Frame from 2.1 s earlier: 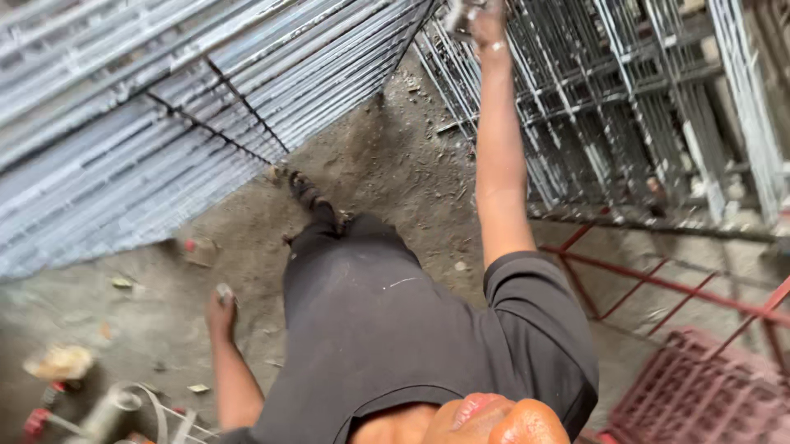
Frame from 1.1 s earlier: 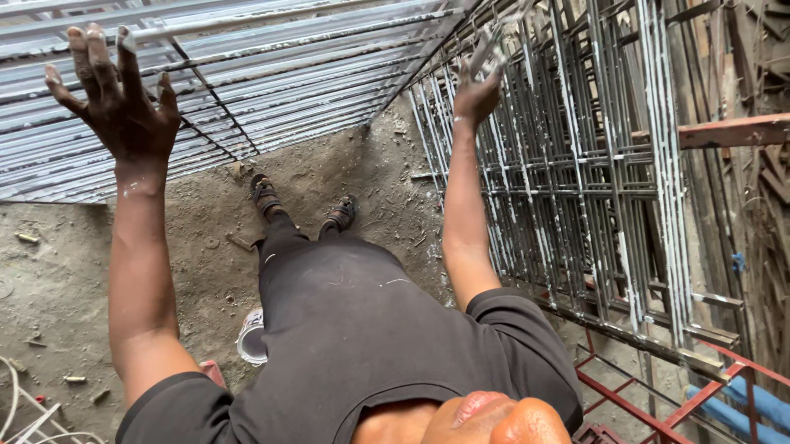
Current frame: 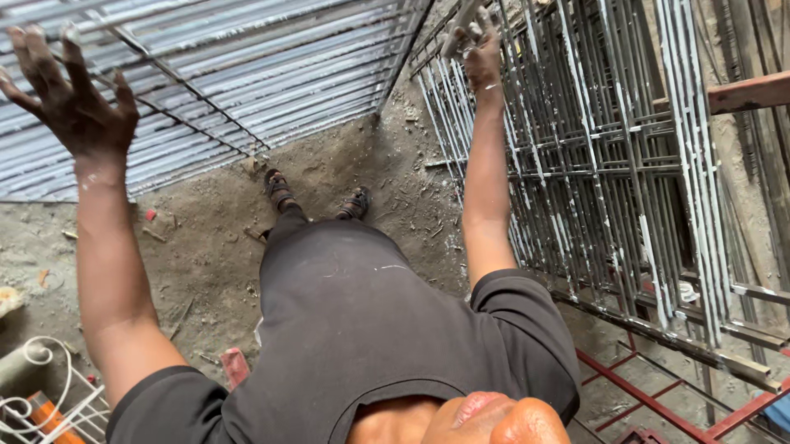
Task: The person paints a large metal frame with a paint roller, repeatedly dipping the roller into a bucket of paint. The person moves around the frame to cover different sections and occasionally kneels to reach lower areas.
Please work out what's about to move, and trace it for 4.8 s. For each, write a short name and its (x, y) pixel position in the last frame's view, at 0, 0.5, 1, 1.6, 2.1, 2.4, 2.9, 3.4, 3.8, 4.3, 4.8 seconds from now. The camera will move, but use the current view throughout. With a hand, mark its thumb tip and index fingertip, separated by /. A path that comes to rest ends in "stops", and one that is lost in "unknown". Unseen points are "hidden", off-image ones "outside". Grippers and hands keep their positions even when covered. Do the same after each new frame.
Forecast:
small paint roller: (465, 19) (446, 64) (477, 32) (452, 47) (383, 58) (398, 39) (244, 95) (251, 97) (234, 83) (225, 74) (293, 68)
left hand: (117, 72)/(66, 28) (81, 94)/(58, 44) (76, 133)/(38, 98) (273, 299)/(256, 290) (161, 218)/(145, 207) (180, 264)/(166, 258) (211, 270)/(196, 262) (234, 312)/(209, 311) (193, 302)/(175, 300) (170, 295)/(156, 291) (166, 300)/(154, 297)
right hand: (451, 18)/outside (428, 80)/(434, 59) (479, 63)/(476, 57) (443, 77)/(447, 72) (350, 66)/(403, 72) (363, 51)/(403, 52) (200, 136)/(240, 102) (233, 146)/(261, 108) (245, 132)/(254, 102) (229, 132)/(236, 104) (309, 117)/(315, 90)

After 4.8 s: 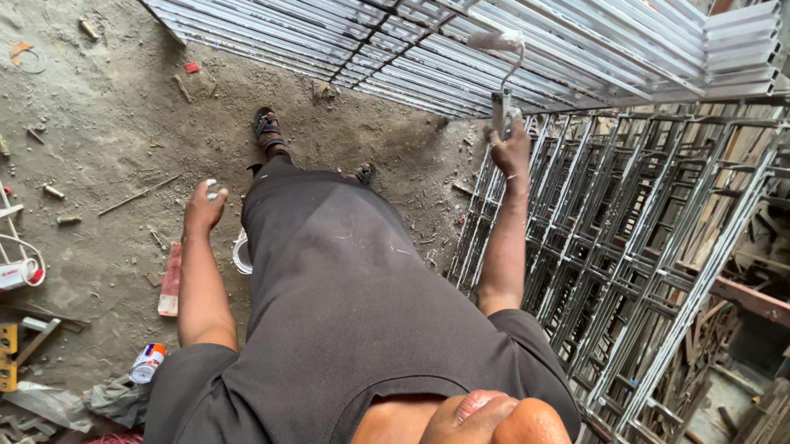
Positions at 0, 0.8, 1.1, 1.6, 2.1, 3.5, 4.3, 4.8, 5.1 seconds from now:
small paint roller: (502, 84) outside outside outside outside outside (358, 75) (448, 86) (413, 44)
left hand: (232, 183)/(214, 171) (265, 240)/(243, 233) (242, 235)/(222, 227) (130, 208)/(117, 204) (143, 237)/(121, 234) (20, 149)/(10, 135) (149, 69)/(125, 27) (148, 102)/(140, 72) (134, 101)/(125, 72)
right hand: (485, 126)/(501, 109) (394, 36)/outside outside outside outside outside (350, 69)/(364, 37) (434, 103)/(452, 80) (413, 91)/(437, 69)

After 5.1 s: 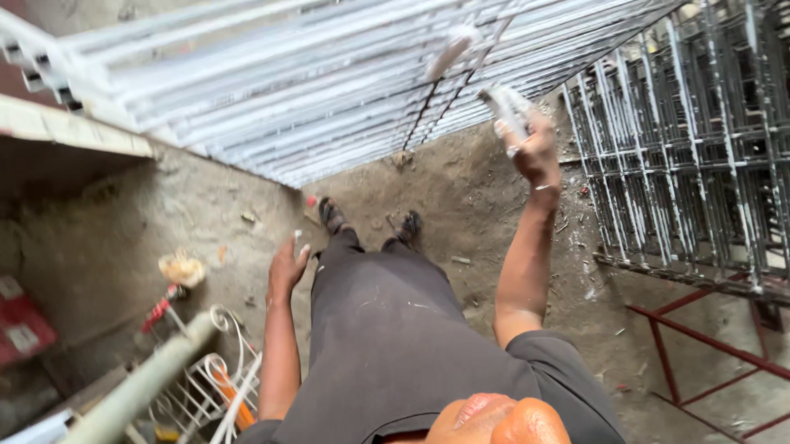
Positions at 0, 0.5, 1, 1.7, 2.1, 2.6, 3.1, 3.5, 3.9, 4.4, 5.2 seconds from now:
small paint roller: (481, 89) (566, 51) (531, 21) (316, 32) (202, 63) (289, 78) (238, 132) (377, 92) (404, 120) (265, 151) (328, 157)
left hand: (309, 247)/(295, 231) (284, 234)/(267, 222) (332, 219)/(315, 210) (333, 243)/(317, 240) (330, 263)/(316, 264) (277, 269)/(268, 274) (268, 272)/(252, 267) (276, 288)/(263, 288) (309, 281)/(294, 278) (262, 271)/(248, 269) (259, 260)/(248, 253)
right hand: (502, 121)/(511, 92) (581, 85)/(591, 59) (589, 14)/(568, 17) (367, 28)/(351, 21) (252, 52)/(239, 50) (338, 90)/(329, 76) (275, 130)/(271, 124) (417, 87)/(411, 90) (443, 143)/(437, 128) (311, 165)/(300, 154) (372, 163)/(366, 160)

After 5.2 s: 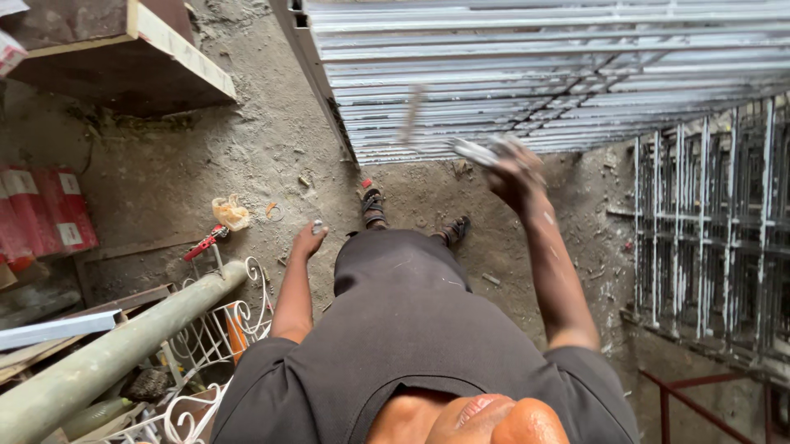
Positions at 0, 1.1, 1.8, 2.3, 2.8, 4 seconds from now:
small paint roller: (447, 141) (588, 115) (596, 104) (606, 130) (579, 125) (561, 111)
left hand: (334, 222)/(322, 213) (383, 207)/(369, 196) (417, 239)/(400, 230) (425, 214)/(411, 205) (416, 204)/(400, 194) (412, 201)/(399, 193)
right hand: (487, 157)/(482, 153) (643, 133)/(633, 129) (588, 151)/(599, 113) (593, 189)/(614, 161) (569, 177)/(576, 155) (532, 138)/(538, 129)

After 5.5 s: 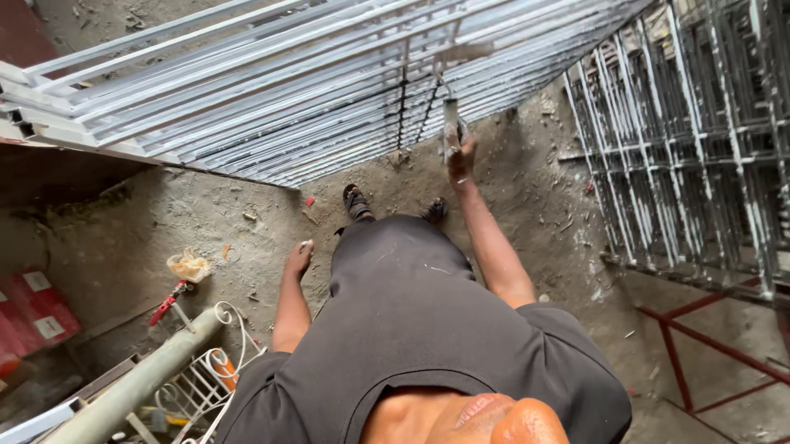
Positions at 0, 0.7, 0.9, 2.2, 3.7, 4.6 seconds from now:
small paint roller: (449, 96) (431, 84) (430, 99) (579, 58) (633, 40) (579, 58)
left hand: (319, 229)/(318, 235) (292, 203)/(289, 205) (291, 202)/(284, 203) (371, 194)/(360, 192) (416, 183)/(402, 178) (438, 221)/(422, 211)
right hand: (446, 122)/(440, 125) (410, 103)/(414, 98) (415, 117)/(414, 114) (592, 70)/(564, 48) (650, 32)/(615, 36) (570, 62)/(543, 67)

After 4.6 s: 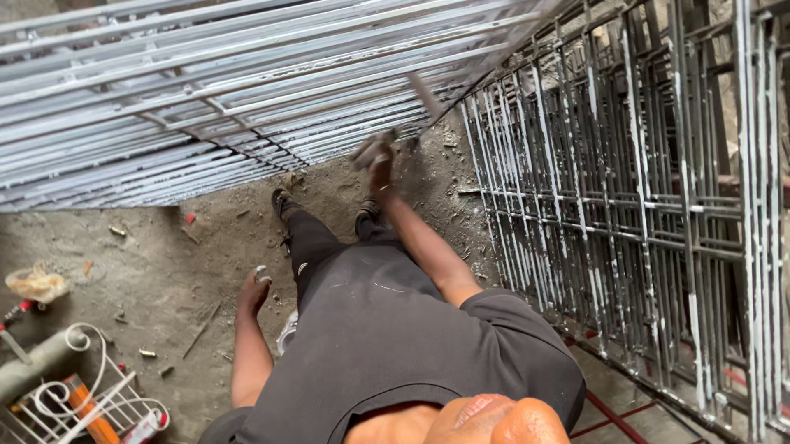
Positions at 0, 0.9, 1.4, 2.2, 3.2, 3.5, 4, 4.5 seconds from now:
small paint roller: (401, 123) (458, 114) (473, 92) (323, 98) (509, 66) (431, 87) (516, 82) (460, 82)
left hand: (275, 269)/(265, 255) (283, 274)/(273, 266) (269, 246)/(257, 238) (323, 196)/(309, 177) (258, 246)/(248, 241) (265, 261)/(258, 258) (273, 232)/(262, 228) (272, 238)/(262, 234)
right hand: (387, 127)/(369, 126) (448, 139)/(446, 156) (488, 113)/(490, 120) (349, 131)/(349, 129) (517, 92)/(546, 88) (452, 92)/(468, 78) (532, 93)/(552, 84) (485, 78)/(506, 65)

